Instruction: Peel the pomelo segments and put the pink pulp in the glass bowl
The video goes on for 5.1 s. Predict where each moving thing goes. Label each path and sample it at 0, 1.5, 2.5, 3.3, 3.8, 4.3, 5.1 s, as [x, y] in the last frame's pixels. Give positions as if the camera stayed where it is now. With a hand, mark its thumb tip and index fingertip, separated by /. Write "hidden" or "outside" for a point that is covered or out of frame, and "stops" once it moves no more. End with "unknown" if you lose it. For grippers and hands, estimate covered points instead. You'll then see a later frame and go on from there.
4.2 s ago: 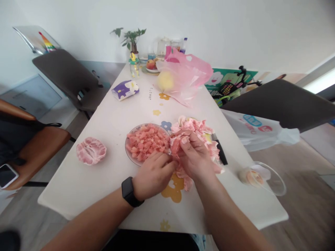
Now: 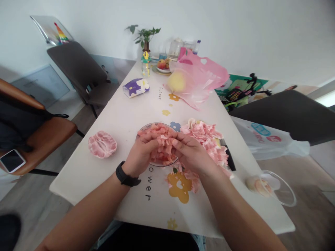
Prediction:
left hand: [163, 141]/[163, 142] [164, 139]/[161, 136] [168, 143]/[165, 145] [166, 140]/[153, 152] [168, 143]/[162, 153] [165, 142]/[164, 145] [165, 144]/[161, 149]
right hand: [170, 138]/[163, 138] [165, 135]/[167, 141] [169, 144]/[170, 148] [169, 143]/[166, 148] [169, 149]/[172, 155] [166, 147]/[170, 151] [166, 147]/[170, 152]

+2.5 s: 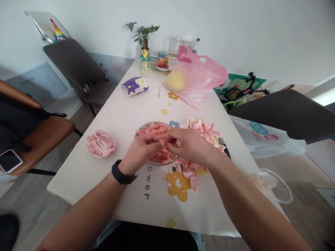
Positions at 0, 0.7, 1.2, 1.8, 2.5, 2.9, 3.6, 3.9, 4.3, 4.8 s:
pink pomelo segment: [162, 142] [162, 141] [162, 144] [163, 142] [161, 142] [154, 139] [161, 139] stops
left hand: [167, 142]/[164, 144] [165, 139]/[152, 151] [167, 142]/[161, 152] [164, 141]/[163, 144] [164, 143]/[160, 148] [159, 138]/[160, 135] [166, 141]/[166, 136] [164, 142]/[163, 140] [163, 143]/[159, 144] [164, 141]/[165, 140]
right hand: [168, 143]/[169, 147] [168, 142]/[165, 147] [168, 148]/[171, 154] [165, 146]/[169, 150] [165, 146]/[169, 151] [171, 139]/[174, 142] [164, 139]/[167, 142] [164, 143]/[163, 142] [165, 143]/[167, 146] [166, 144]/[168, 147]

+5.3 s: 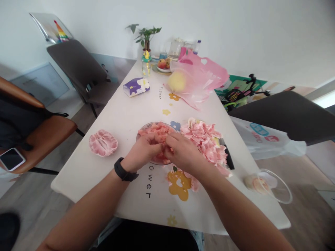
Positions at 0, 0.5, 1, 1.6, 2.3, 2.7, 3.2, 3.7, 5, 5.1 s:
pink pomelo segment: [163, 144] [158, 141] [152, 136] [147, 139] [155, 136] [160, 134] [165, 136] [166, 138] [166, 141] [168, 142]
left hand: [166, 148]/[164, 148] [163, 141]/[161, 143] [157, 133]/[157, 137] [149, 125]/[155, 127] unknown
right hand: [169, 147]/[167, 150] [177, 140]/[178, 143] [211, 132]/[205, 132] [214, 132]/[215, 139] [161, 144]/[157, 135] [162, 138]/[159, 129] [167, 141]/[163, 129] [168, 139]/[163, 133] [167, 140]/[166, 142] [169, 140]/[166, 142]

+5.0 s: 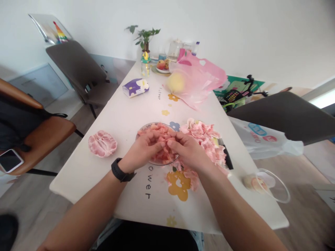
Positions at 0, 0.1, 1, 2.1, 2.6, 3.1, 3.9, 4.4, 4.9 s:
pink pomelo segment: [165, 142] [168, 142] [180, 142] [183, 144] [169, 139] [166, 140] [167, 143] [157, 136] [152, 128]
left hand: [168, 142]/[166, 140] [168, 143]/[169, 143] [149, 129]/[149, 125] [140, 125]/[140, 121] [168, 145]/[169, 135] [167, 141]/[169, 136] [164, 139]/[164, 139] [156, 132]/[157, 131] [148, 127]/[149, 124]
right hand: [166, 140]/[165, 143] [169, 141]/[166, 143] [177, 137]/[175, 135] [183, 138]/[180, 137] [169, 141]/[167, 127] [166, 142]/[163, 137] [172, 141]/[169, 142] [176, 134]/[174, 136] [168, 133]/[163, 132]

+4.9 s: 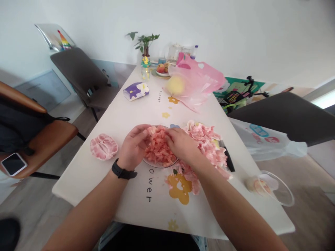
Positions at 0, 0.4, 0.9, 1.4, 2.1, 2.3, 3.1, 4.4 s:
pink pomelo segment: [152, 131] [158, 139] [161, 142] [155, 138] [162, 141] [163, 142] [163, 144] [166, 145]
left hand: [148, 130]/[149, 127] [160, 139]/[158, 134] [164, 142]/[162, 139] [157, 135]/[157, 133] [164, 139]/[164, 140] [165, 140]/[164, 143] [168, 143]/[167, 141] [167, 146]/[165, 146]
right hand: [168, 135]/[164, 134] [160, 145]/[159, 133] [164, 142]/[164, 145] [170, 138]/[169, 138] [167, 140]/[161, 144] [168, 141]/[163, 146] [168, 146]/[162, 142] [164, 146]/[166, 146]

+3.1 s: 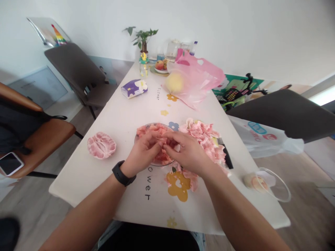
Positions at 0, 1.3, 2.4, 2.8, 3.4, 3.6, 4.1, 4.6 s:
left hand: [166, 141]/[165, 139] [165, 144]/[164, 144] [160, 140]/[160, 136] [160, 142]/[161, 137] [160, 140]/[160, 138] [158, 140]/[159, 137] [163, 142]/[164, 137] [165, 142]/[166, 142]
right hand: [166, 144]/[160, 140] [163, 144]/[164, 144] [167, 143]/[165, 143] [164, 145]/[165, 145] [166, 147]/[166, 154] [165, 145]/[164, 145] [166, 145]/[170, 149] [166, 145]/[167, 149]

